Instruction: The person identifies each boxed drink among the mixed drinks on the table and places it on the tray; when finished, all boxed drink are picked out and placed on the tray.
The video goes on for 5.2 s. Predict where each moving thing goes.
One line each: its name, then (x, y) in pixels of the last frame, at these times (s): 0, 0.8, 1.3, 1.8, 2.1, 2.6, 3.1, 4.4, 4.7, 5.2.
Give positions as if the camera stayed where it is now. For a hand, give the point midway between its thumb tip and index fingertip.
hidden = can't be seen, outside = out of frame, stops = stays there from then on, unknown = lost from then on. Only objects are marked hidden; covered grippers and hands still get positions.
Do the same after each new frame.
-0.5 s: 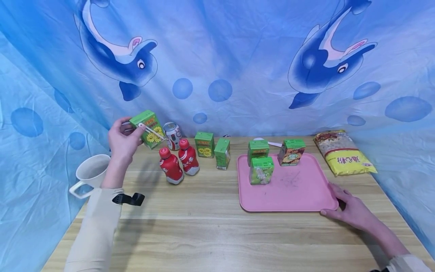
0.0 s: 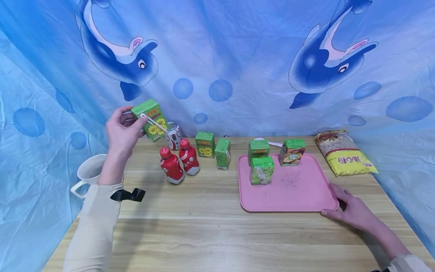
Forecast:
green chrysanthemum tea carton: (152, 120) (180, 114) (207, 117) (235, 120) (249, 123) (276, 132) (296, 143) (308, 162) (305, 164) (302, 165)
left hand: (134, 110) (164, 104) (194, 108) (224, 111) (238, 114) (267, 123) (288, 133) (300, 157) (297, 159) (293, 161)

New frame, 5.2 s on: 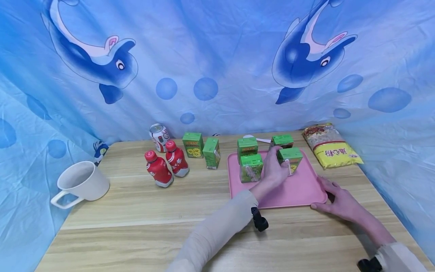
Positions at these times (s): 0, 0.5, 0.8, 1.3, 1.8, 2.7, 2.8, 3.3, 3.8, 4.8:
green chrysanthemum tea carton: (193, 145) (193, 145) (193, 145) (193, 145) (193, 145) (193, 145) (193, 145) (198, 149) (199, 151) (201, 136)
left hand: (282, 156) (282, 156) (281, 157) (296, 182) (207, 131) (190, 131) (190, 131) (193, 136) (194, 141) (194, 132)

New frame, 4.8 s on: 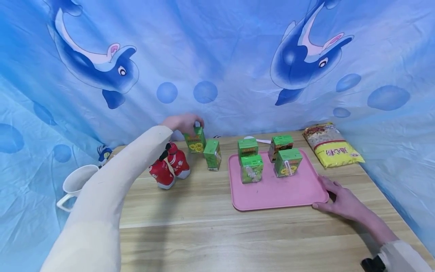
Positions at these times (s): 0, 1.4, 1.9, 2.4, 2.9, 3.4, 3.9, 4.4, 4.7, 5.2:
green chrysanthemum tea carton: (195, 140) (192, 127) (197, 133) (205, 141) (213, 151) (222, 165) (237, 179) (250, 185) (254, 186) (258, 187)
left hand: (194, 134) (192, 115) (198, 122) (204, 130) (208, 142) (218, 158) (236, 173) (249, 180) (253, 182) (258, 183)

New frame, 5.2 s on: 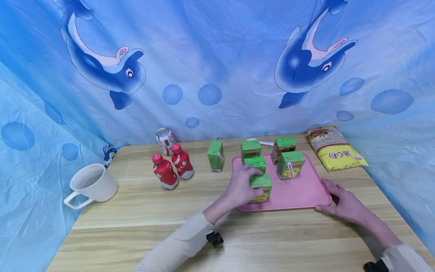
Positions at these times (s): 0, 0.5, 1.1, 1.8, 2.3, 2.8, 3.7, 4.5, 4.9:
green chrysanthemum tea carton: (216, 156) (216, 156) (216, 156) (213, 152) (213, 152) (214, 152) (216, 149) (232, 143) (254, 144)
left hand: (261, 184) (261, 182) (221, 159) (211, 152) (212, 152) (211, 153) (212, 145) (228, 138) (248, 141)

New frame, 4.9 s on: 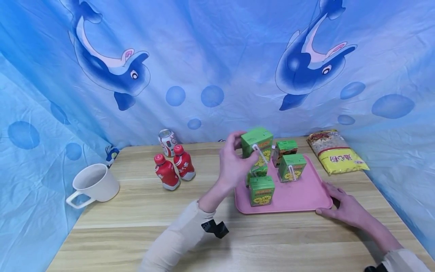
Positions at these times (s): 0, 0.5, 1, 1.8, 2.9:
green chrysanthemum tea carton: (258, 147) (290, 160) (307, 172) (311, 186) (303, 184)
left hand: (250, 144) (281, 156) (298, 171) (306, 185) (298, 183)

